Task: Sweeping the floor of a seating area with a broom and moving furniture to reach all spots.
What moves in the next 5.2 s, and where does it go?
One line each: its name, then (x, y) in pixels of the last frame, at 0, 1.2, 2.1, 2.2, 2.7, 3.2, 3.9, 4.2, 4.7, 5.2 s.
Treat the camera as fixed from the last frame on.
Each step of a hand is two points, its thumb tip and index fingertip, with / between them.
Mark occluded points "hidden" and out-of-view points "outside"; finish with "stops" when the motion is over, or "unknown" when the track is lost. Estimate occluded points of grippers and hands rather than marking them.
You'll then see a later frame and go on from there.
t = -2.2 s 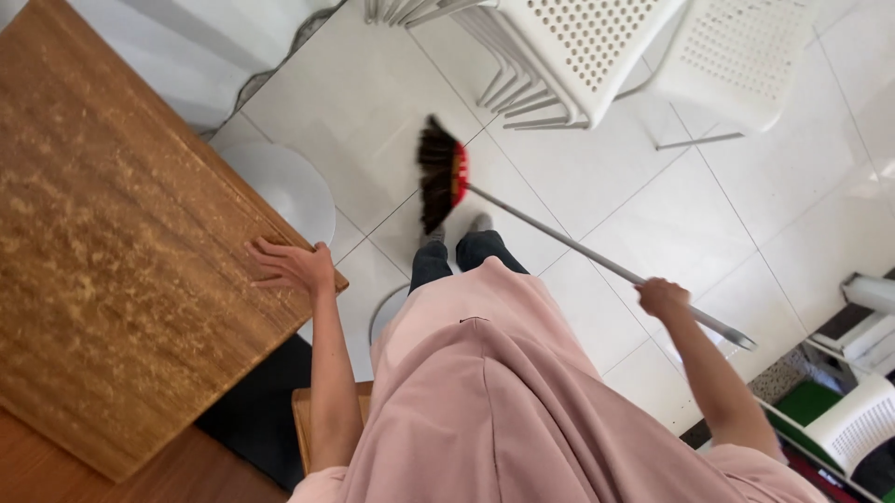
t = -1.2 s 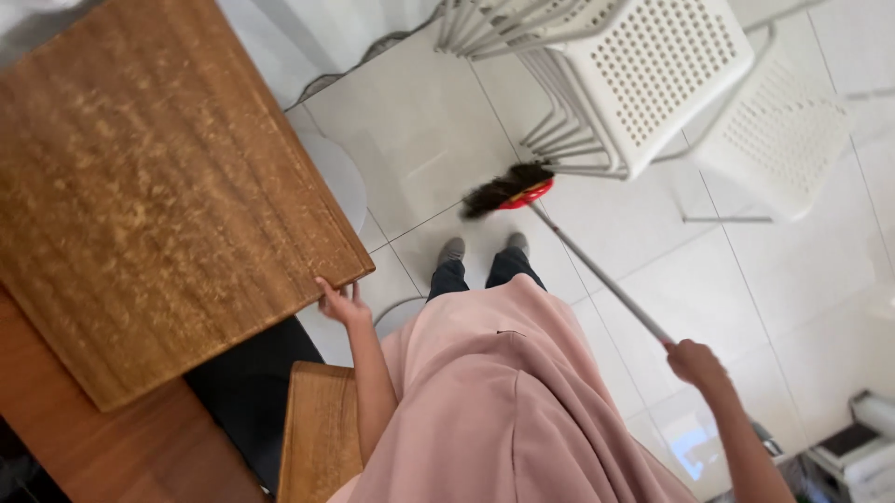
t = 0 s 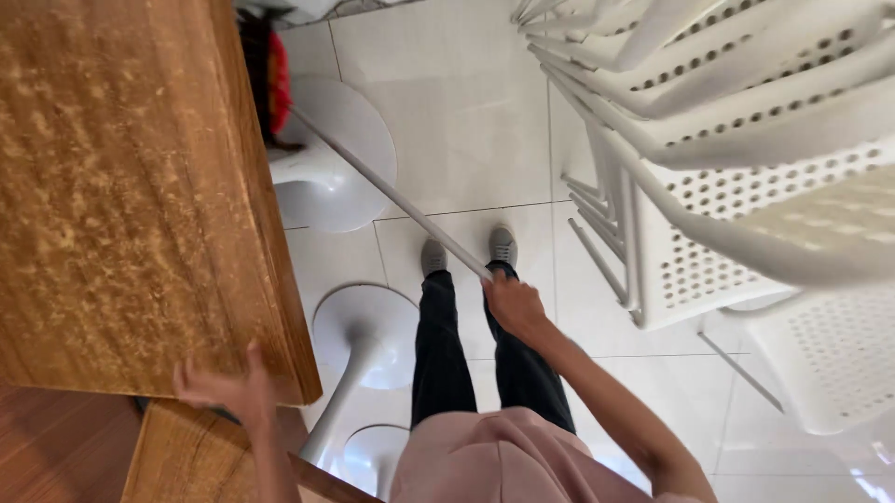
broom with red head and grey handle: (375, 179) (483, 200) (362, 140) (367, 131) (426, 169) (524, 267) (390, 155) (465, 184) (509, 274) (463, 165)
left hand: (257, 341)/(200, 349) (337, 230)/(270, 215) (340, 241)/(276, 229) (338, 241)/(272, 229) (334, 246)/(266, 233) (329, 245)/(264, 234) (330, 244)/(267, 231) (332, 242)/(266, 227) (316, 233)/(247, 219) (306, 236)/(236, 234)
right hand: (483, 284)/(499, 287) (553, 324)/(567, 339) (410, 178)/(412, 175) (409, 172)/(418, 173) (487, 240)/(496, 252) (581, 400)/(595, 424) (440, 206)/(444, 210) (524, 299)/(525, 287) (549, 452)/(557, 469) (477, 293)/(485, 301)

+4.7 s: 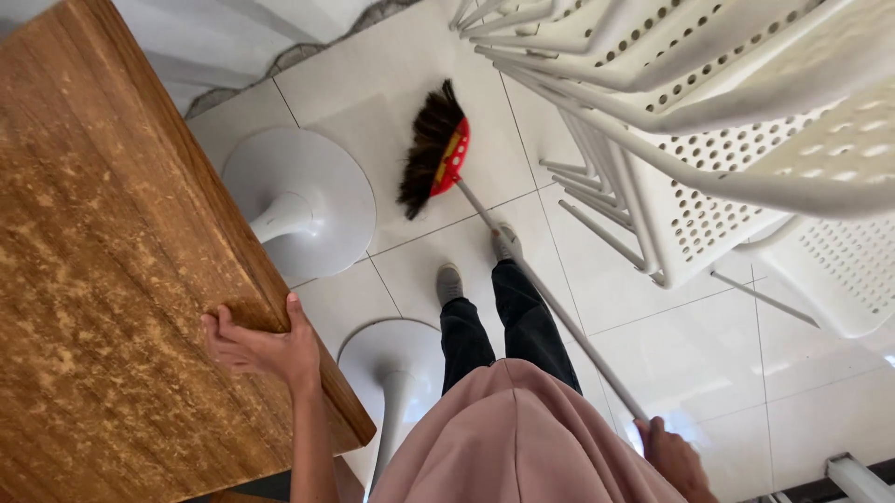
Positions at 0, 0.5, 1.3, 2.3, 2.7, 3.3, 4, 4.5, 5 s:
broom with red head and grey handle: (517, 258) (424, 173) (610, 413) (439, 201) (495, 236) (666, 426) (625, 408) (402, 290) (521, 289)
left hand: (290, 291)/(222, 306) (288, 300)/(216, 325) (293, 247)/(232, 251) (315, 254)/(257, 251) (309, 261)/(256, 261) (305, 239)/(243, 241) (332, 368)/(270, 371) (303, 382)/(239, 386) (304, 370)/(236, 376)
right hand: (634, 422)/(650, 436) (492, 290)/(504, 295) (625, 502)/(624, 497) (487, 303)/(488, 297) (527, 332)/(530, 327) outside/(677, 502) outside (481, 320)/(494, 313) (613, 373)/(628, 368)

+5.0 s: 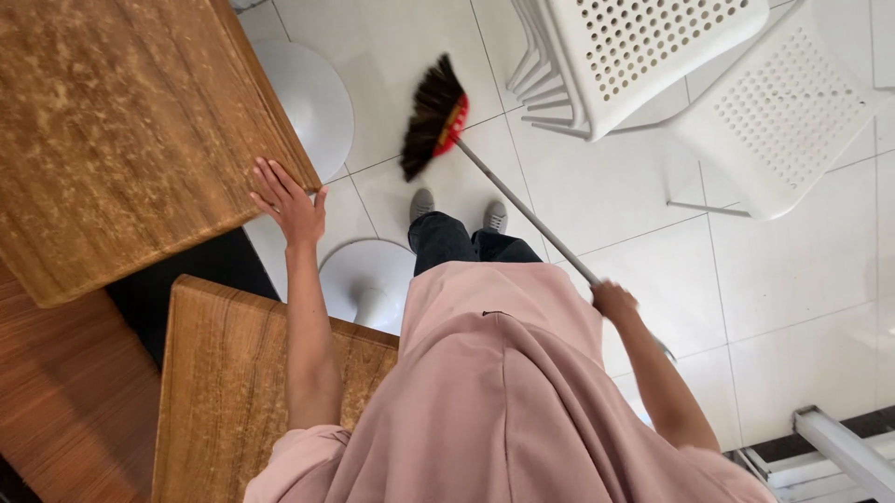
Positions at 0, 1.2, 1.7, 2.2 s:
broom with red head and grey handle: (520, 205) (287, 205) (432, 228) (467, 219)
left hand: (326, 188)/(271, 161) (325, 104)/(256, 77) (310, 82)/(239, 57) (303, 73)/(242, 52)
right hand: (588, 288)/(601, 291) (397, 229)/(391, 222) (557, 260)/(571, 256) (601, 253)/(622, 259)

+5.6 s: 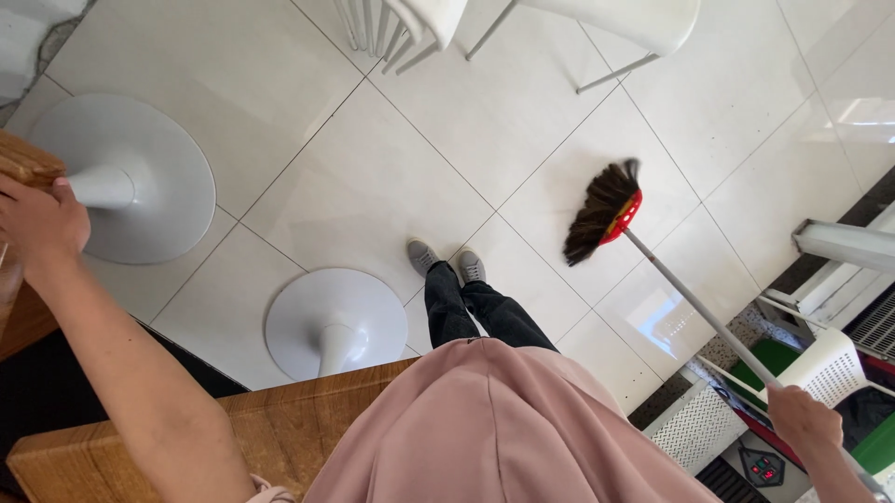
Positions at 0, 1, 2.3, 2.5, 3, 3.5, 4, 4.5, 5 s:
broom with red head and grey handle: (685, 293) (544, 169) (320, 7) outside outside outside outside outside (187, 1)
right hand: (772, 394)/(799, 416) (607, 233)/(620, 257) (405, 27)/(417, 32) (486, 21)/(499, 27) (489, 9)/(517, 23) outside outside outside (320, 62)/(332, 63)

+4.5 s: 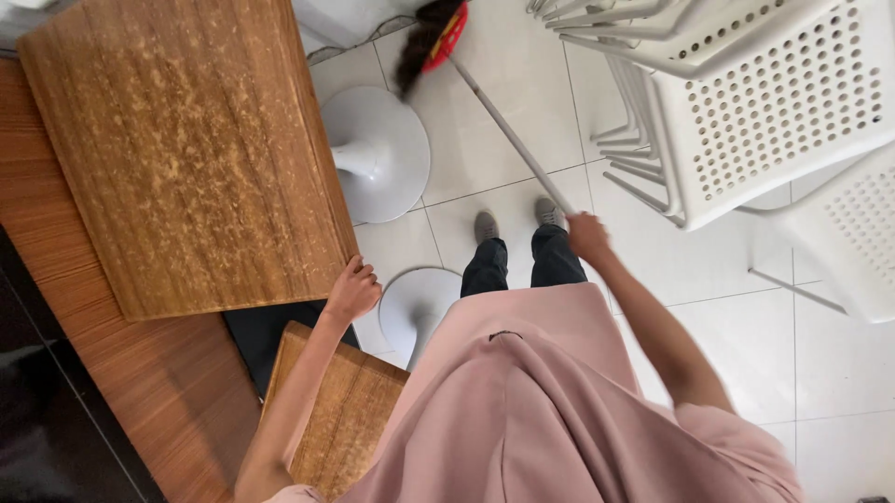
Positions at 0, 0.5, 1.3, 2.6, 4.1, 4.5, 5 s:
broom with red head and grey handle: (503, 126) (496, 151) (580, 299) (531, 280) (510, 259) (614, 288) (443, 271)
left hand: (377, 285)/(372, 290) (381, 290)/(378, 295) (378, 272)/(371, 278) (380, 265)/(373, 269) (357, 337)/(317, 343) (349, 313)/(313, 317) (353, 315)/(319, 317)
right hand: (563, 217)/(578, 223) (551, 256)/(558, 257) (652, 368)/(665, 374) (611, 335)/(620, 333) (600, 299)/(609, 294) (719, 386)/(737, 393) (543, 331)/(546, 318)

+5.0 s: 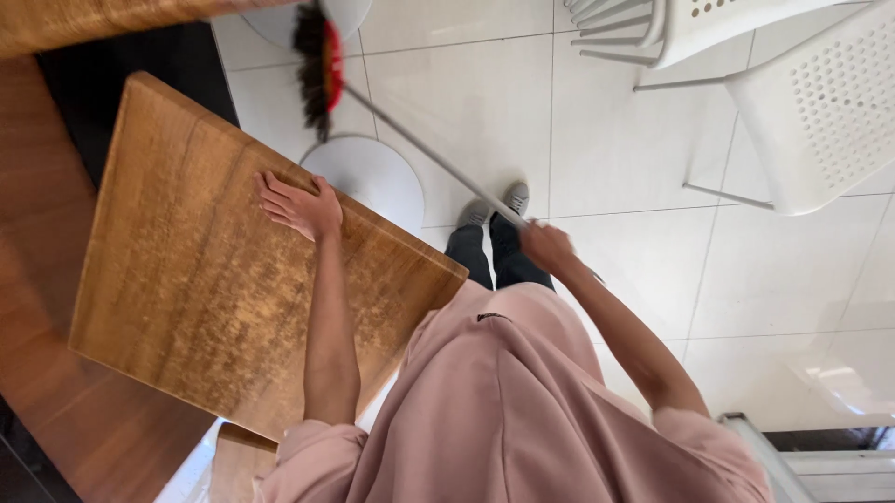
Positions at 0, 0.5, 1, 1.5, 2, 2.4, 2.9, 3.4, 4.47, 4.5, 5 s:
broom with red head and grey handle: (427, 151) (421, 155) (630, 282) (529, 208) (371, 88) (405, 115) (570, 215) (657, 323) (644, 309) (654, 320) (643, 281)
left hand: (312, 178)/(268, 171) (318, 179)/(270, 171) (320, 159)/(277, 153) (316, 150)/(266, 144) (316, 155)/(265, 148) (316, 150)/(265, 137) (302, 122)/(251, 114) (366, 131)/(342, 117) (405, 138)/(380, 120) (407, 135)/(383, 117) (419, 130)/(388, 106)
right hand: (527, 238)/(531, 225) (508, 221)/(507, 220) (676, 401)/(682, 423) (613, 328)/(629, 332) (440, 123)/(442, 123) (487, 154)/(489, 157) (619, 321)/(628, 338) (662, 425)/(662, 449) (667, 402)/(668, 417) (670, 408)/(671, 424) (639, 409)/(636, 412)

